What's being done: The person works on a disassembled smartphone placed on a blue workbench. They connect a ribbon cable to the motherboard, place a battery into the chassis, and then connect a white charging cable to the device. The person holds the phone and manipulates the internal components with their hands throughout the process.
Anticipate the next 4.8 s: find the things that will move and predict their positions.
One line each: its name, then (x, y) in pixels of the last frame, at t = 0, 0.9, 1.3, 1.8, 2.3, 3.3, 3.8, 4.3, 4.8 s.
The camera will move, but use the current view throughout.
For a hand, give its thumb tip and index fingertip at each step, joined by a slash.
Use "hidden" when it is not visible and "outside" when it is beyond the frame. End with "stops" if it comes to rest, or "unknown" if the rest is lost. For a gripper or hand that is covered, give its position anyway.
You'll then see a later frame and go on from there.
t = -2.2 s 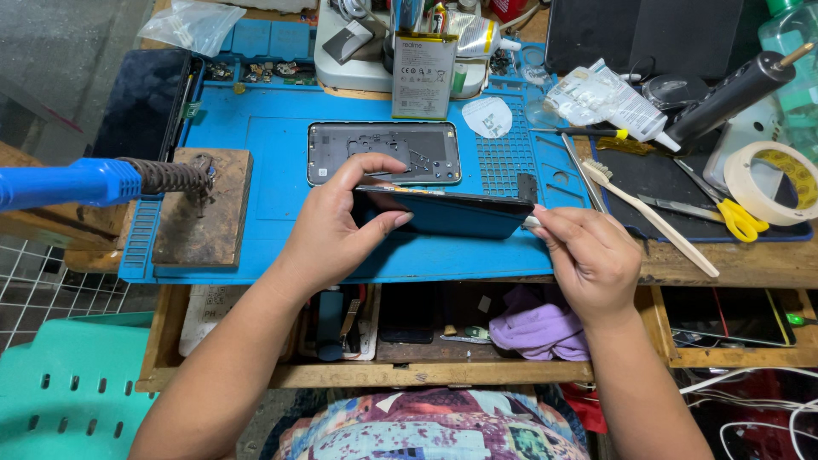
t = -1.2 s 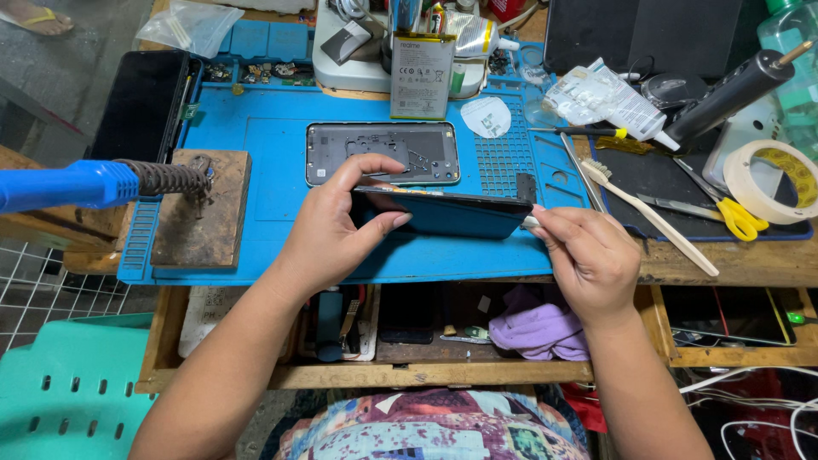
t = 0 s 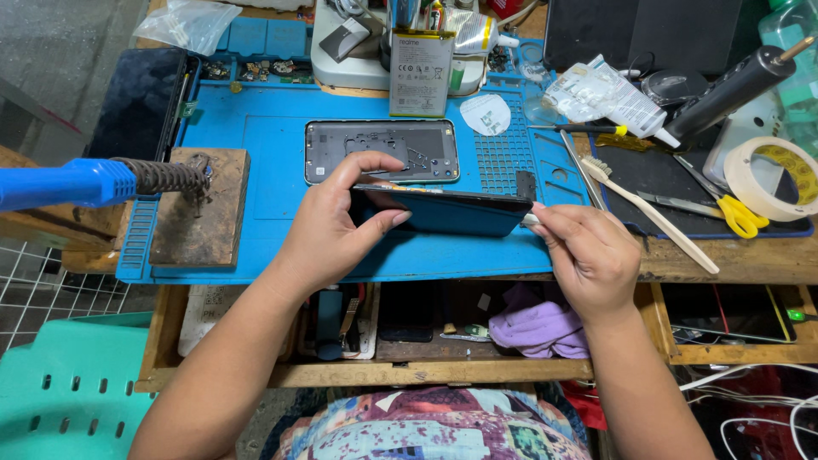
right hand: (536, 221)/(537, 210) (538, 219)/(538, 207) (538, 218)/(539, 205) (539, 218)/(539, 206) (536, 218)/(539, 207) (537, 220)/(540, 203) (545, 222)/(548, 200) stops

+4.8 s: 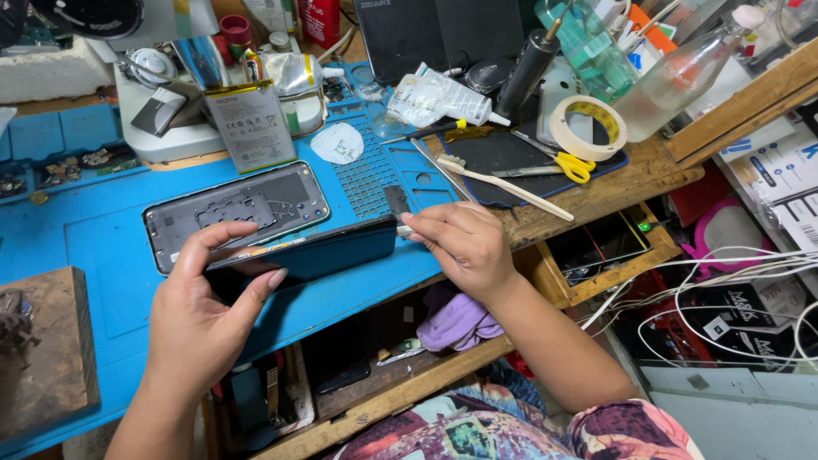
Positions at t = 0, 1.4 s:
opened smartphone with black screen: (313, 250) (314, 298)
white charging cable: (404, 230) (406, 266)
left hand: (277, 277)/(253, 230) (269, 315)/(271, 298)
right hand: (416, 233)/(409, 218) (413, 268)/(409, 259)

